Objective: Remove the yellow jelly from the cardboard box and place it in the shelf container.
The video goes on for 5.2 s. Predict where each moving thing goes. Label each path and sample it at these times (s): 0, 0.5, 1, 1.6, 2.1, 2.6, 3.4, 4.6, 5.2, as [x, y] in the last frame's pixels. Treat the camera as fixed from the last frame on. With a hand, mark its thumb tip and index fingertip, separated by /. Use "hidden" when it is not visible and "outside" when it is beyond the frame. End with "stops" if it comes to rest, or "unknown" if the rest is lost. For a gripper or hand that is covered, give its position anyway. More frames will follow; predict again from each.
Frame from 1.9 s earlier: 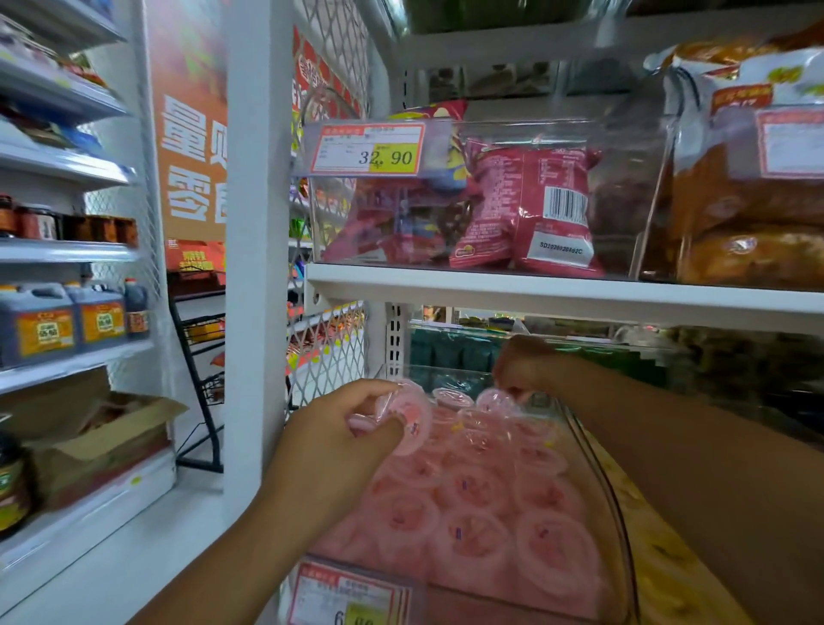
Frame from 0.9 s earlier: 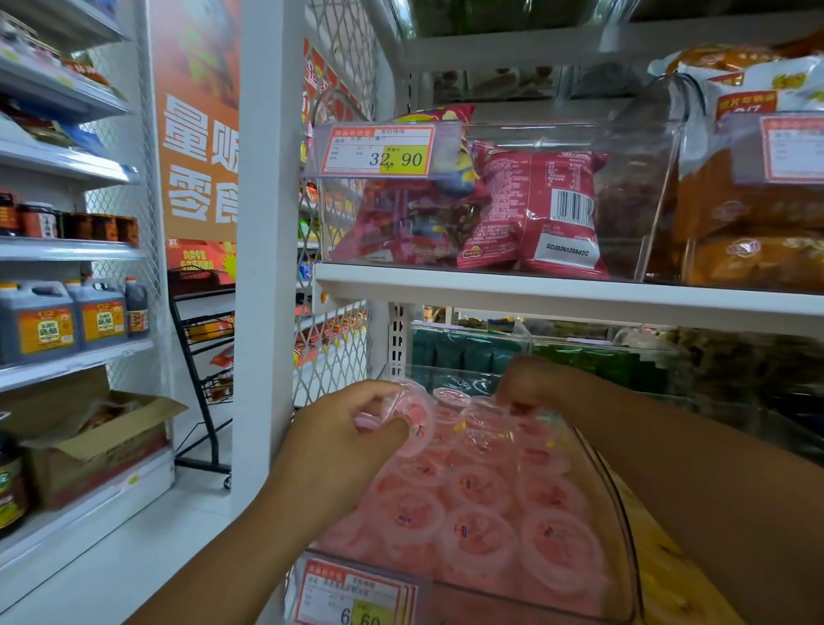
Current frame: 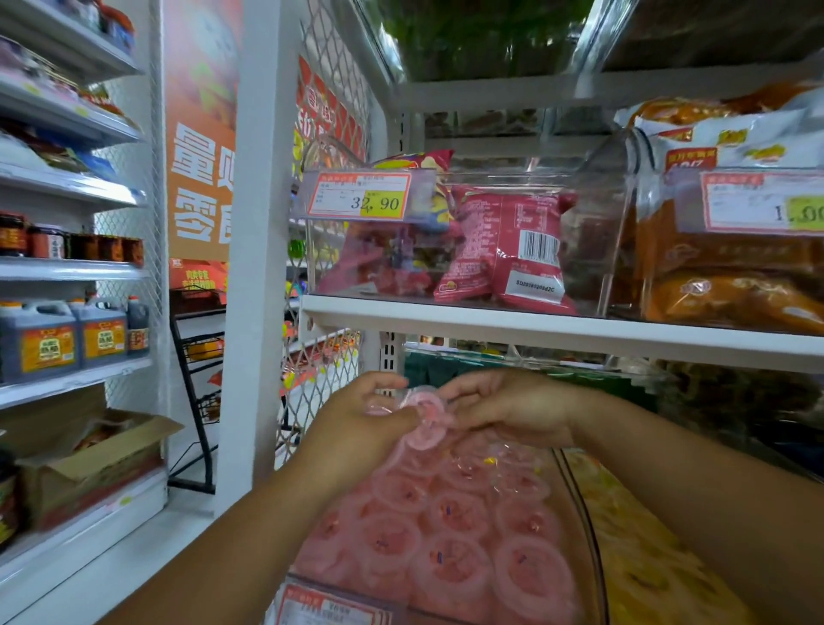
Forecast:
pink jelly cup: [425, 417] [516, 423] [512, 431] [516, 435] [516, 435] hidden hidden hidden hidden
pink jelly cup: [380, 407] [384, 429] [387, 439] [439, 427] [519, 413] [524, 420] stops
left hand: [425, 408]/[412, 380] [393, 441]/[390, 408] [396, 453]/[394, 414] [439, 420]/[414, 374] [443, 484]/[468, 458] [512, 538]/[552, 514] outside outside outside
right hand: [445, 429]/[427, 415] [525, 404]/[524, 406] [525, 427]/[498, 426] [452, 416]/[446, 417] [534, 393]/[542, 397] [587, 417]/[565, 405] outside outside outside

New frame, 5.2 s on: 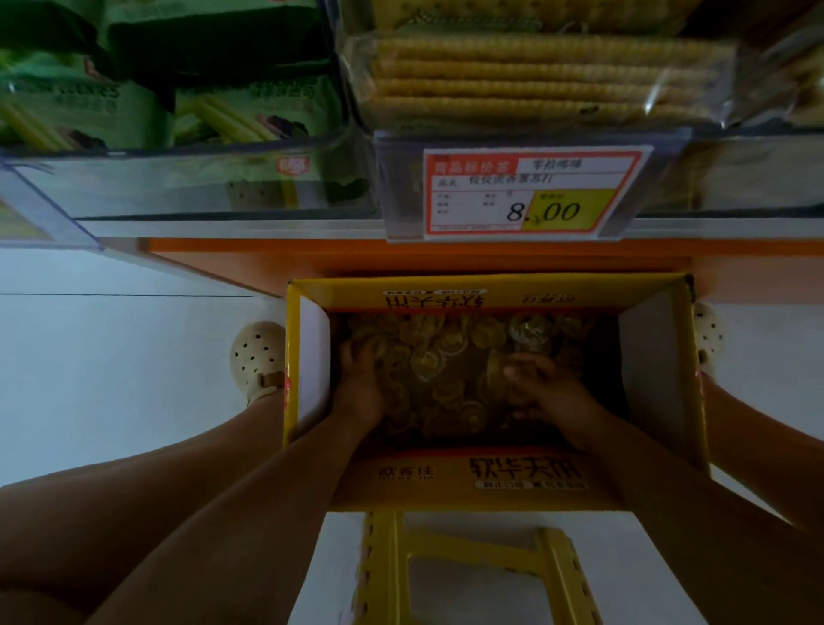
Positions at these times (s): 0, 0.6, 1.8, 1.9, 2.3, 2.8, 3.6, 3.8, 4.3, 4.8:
yellow jelly cup: [497, 374] [503, 376] [543, 445] [560, 472] outside hidden hidden hidden hidden hidden
yellow jelly cup: hidden [384, 350] [512, 417] [541, 451] hidden hidden hidden hidden hidden hidden
yellow jelly cup: hidden hidden [470, 453] [484, 478] [541, 542] hidden hidden hidden hidden hidden
left hand: [398, 387]/[375, 336] [396, 385]/[391, 342] [523, 401]/[493, 318] [553, 422]/[549, 365] [666, 437]/[712, 371] unknown
right hand: [506, 369]/[507, 357] [504, 365]/[502, 358] [546, 394]/[504, 377] [568, 421]/[526, 388] outside unknown

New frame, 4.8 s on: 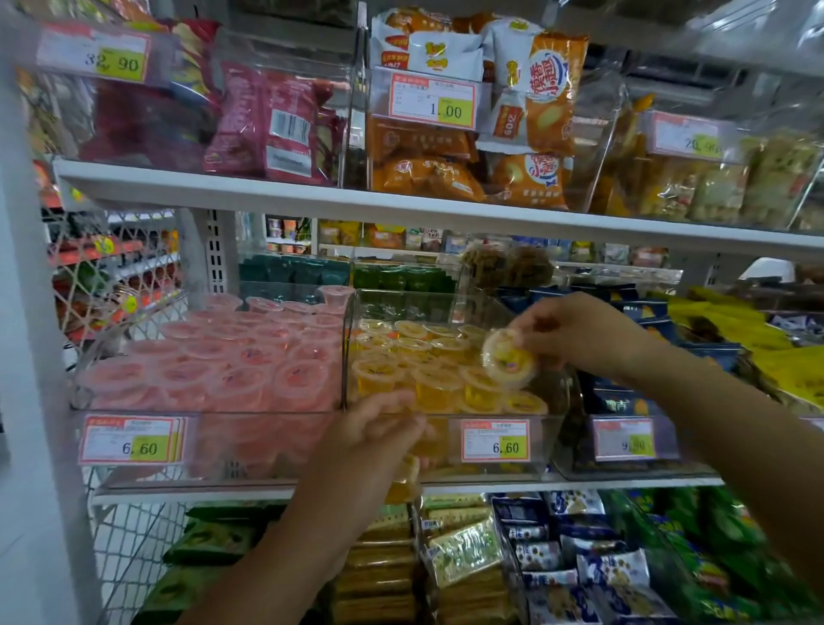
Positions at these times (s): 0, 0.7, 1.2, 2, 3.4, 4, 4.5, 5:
yellow jelly cup: [509, 357] [525, 381] hidden hidden hidden hidden hidden hidden
yellow jelly cup: [403, 479] [431, 444] [408, 332] hidden hidden hidden hidden hidden
left hand: [424, 412]/[426, 392] [500, 466]/[438, 373] [386, 402]/[386, 345] [344, 528]/[361, 488] outside outside outside outside
right hand: [511, 338]/[508, 344] [428, 431]/[432, 457] [415, 318]/[415, 322] [455, 345]/[435, 341] unknown

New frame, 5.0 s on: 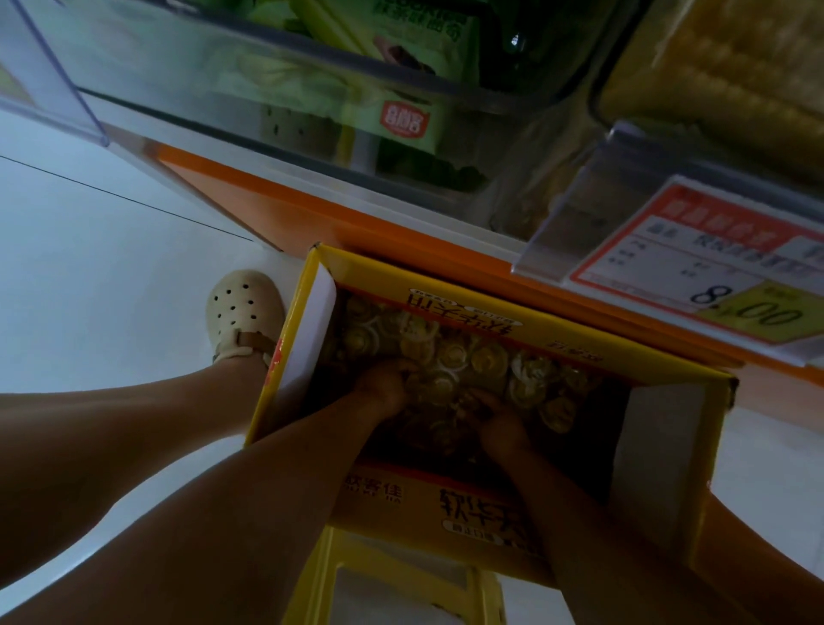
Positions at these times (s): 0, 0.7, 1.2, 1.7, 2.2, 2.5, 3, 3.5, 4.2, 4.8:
yellow jelly cup: hidden [478, 390] [505, 424] [508, 422] hidden hidden hidden hidden hidden hidden
yellow jelly cup: hidden [475, 433] [511, 472] [507, 458] [622, 615] hidden hidden hidden hidden hidden
yellow jelly cup: hidden hidden [417, 330] [440, 388] [526, 448] hidden hidden hidden hidden hidden
yellow jelly cup: hidden [433, 407] [440, 427] [452, 457] [472, 514] hidden hidden hidden hidden hidden
left hand: [415, 390]/[419, 372] [444, 393]/[452, 392] [432, 335]/[411, 324] [431, 381]/[431, 371] [518, 455]/[556, 412] unknown
right hand: [458, 408]/[460, 388] [479, 395]/[450, 393] [500, 417]/[492, 408] [482, 410]/[493, 392] [649, 526]/[631, 476] unknown

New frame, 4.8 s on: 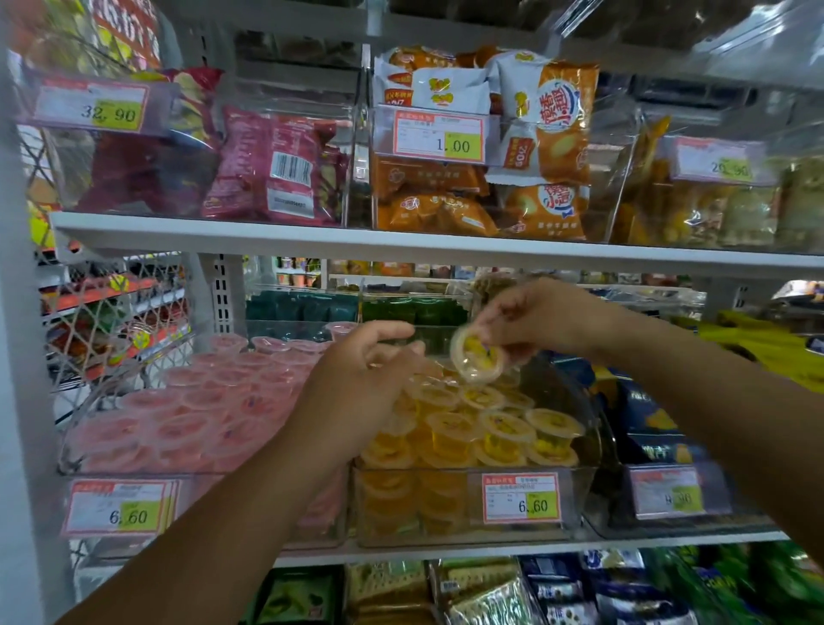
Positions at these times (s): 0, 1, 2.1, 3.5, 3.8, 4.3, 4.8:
left hand: [423, 344]/[426, 323] [373, 352]/[368, 312] outside outside outside outside outside
right hand: [482, 340]/[477, 341] [406, 328]/[402, 326] outside outside outside outside outside

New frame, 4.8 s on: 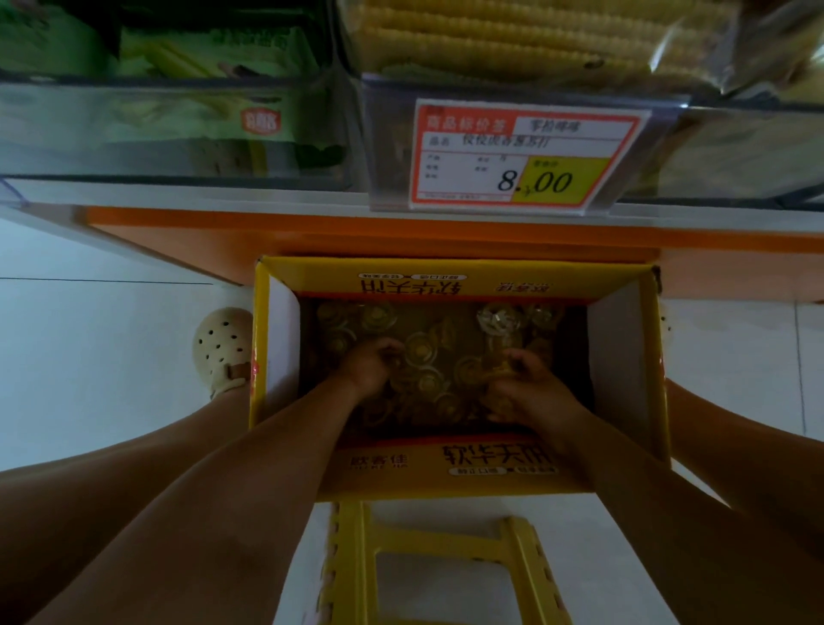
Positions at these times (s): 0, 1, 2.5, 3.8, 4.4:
left hand: [393, 359]/[402, 347] [424, 356]/[448, 352] unknown
right hand: [488, 384]/[495, 349] [476, 365]/[469, 350] unknown

